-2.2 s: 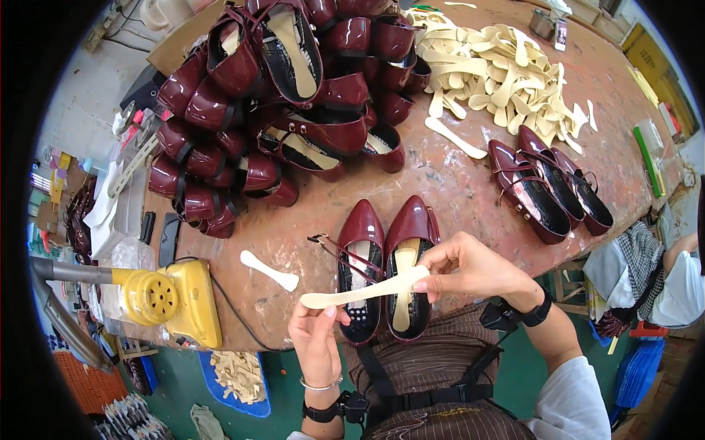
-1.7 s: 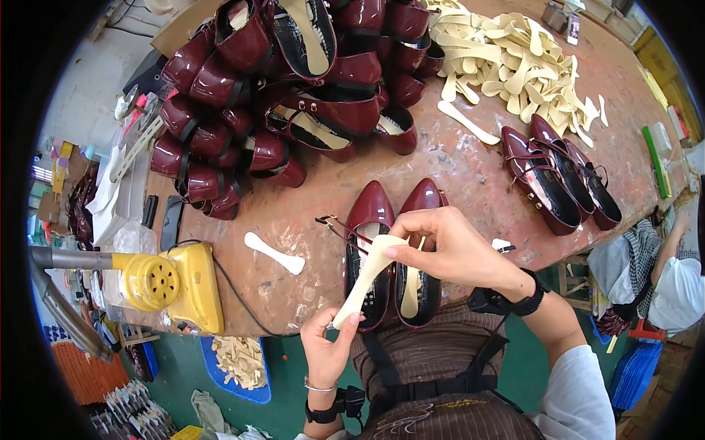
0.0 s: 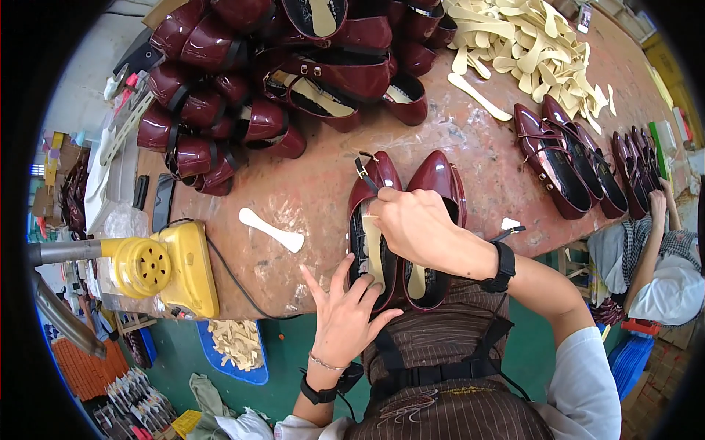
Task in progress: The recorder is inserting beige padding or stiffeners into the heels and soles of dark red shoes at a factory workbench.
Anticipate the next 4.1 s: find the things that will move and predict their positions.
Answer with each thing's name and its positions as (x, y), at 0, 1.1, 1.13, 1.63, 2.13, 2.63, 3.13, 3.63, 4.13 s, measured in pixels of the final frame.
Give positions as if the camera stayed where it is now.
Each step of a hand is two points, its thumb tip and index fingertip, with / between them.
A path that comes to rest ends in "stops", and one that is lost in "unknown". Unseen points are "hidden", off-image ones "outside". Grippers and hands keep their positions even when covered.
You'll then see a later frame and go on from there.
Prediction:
beige insole pad: (373, 251) (373, 252) (375, 252) (374, 248) (369, 253) (368, 252) (369, 256) (371, 250) (370, 234)
left hand: (399, 311)/(377, 289) (370, 278)/(361, 265) (369, 279)/(361, 266) (366, 281)/(359, 276) (359, 283)/(358, 280) (359, 285)/(358, 276) (359, 291)/(359, 274) (355, 282)/(358, 274) (407, 279)/(377, 256)
right hand: (388, 222)/(387, 217) (384, 219)/(389, 214) (384, 219)/(389, 215) (385, 214)/(390, 211) (375, 217)/(382, 213) (379, 218)/(380, 213) (380, 227)/(374, 218) (387, 229)/(386, 223) (537, 194)/(537, 186)

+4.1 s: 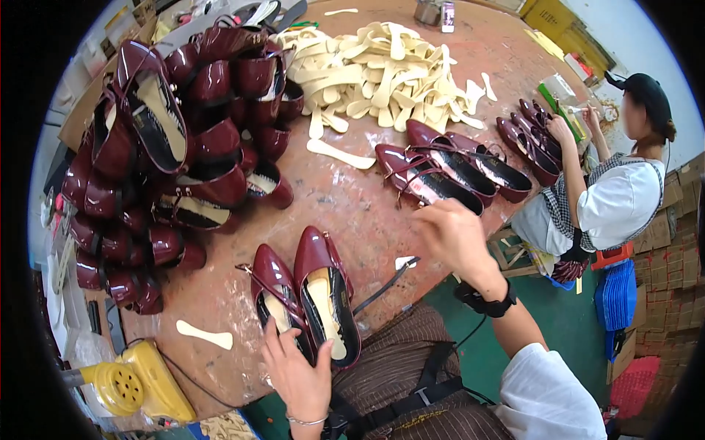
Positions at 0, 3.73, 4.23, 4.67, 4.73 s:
left hand: (329, 344)/(294, 333) (336, 320)/(311, 301) stops

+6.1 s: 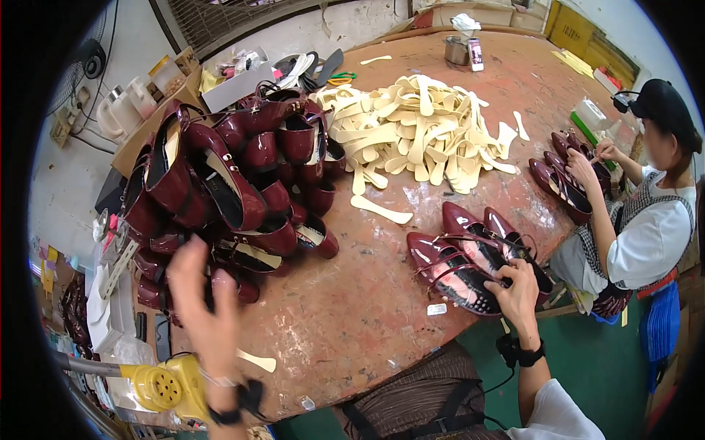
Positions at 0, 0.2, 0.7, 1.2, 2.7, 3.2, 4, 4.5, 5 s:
beige insole pad: (381, 210) (381, 210) (381, 210) (377, 208) (410, 295) (410, 370) (399, 356) stops
dark red strapped shoe: (452, 275) (400, 313) (309, 360) stops
dark red strapped shoe: (478, 246) (434, 279) (340, 339) stops
dark red strapped shoe: (515, 249) (475, 276) (402, 339) (402, 339) (400, 327) (400, 336) stops
left hand: (219, 278)/(200, 244) (357, 365)/(319, 329) (298, 374)/(289, 360) (277, 374)/(266, 356) (442, 371)/(447, 357) (401, 379)/(379, 353) (416, 404)/(401, 384) stops
right hand: (488, 286)/(498, 278) (447, 324)/(457, 313) (401, 277)/(394, 265) (406, 218)/(399, 209) (447, 298)/(437, 289) (429, 367)/(420, 357) (405, 332)/(398, 331) stops

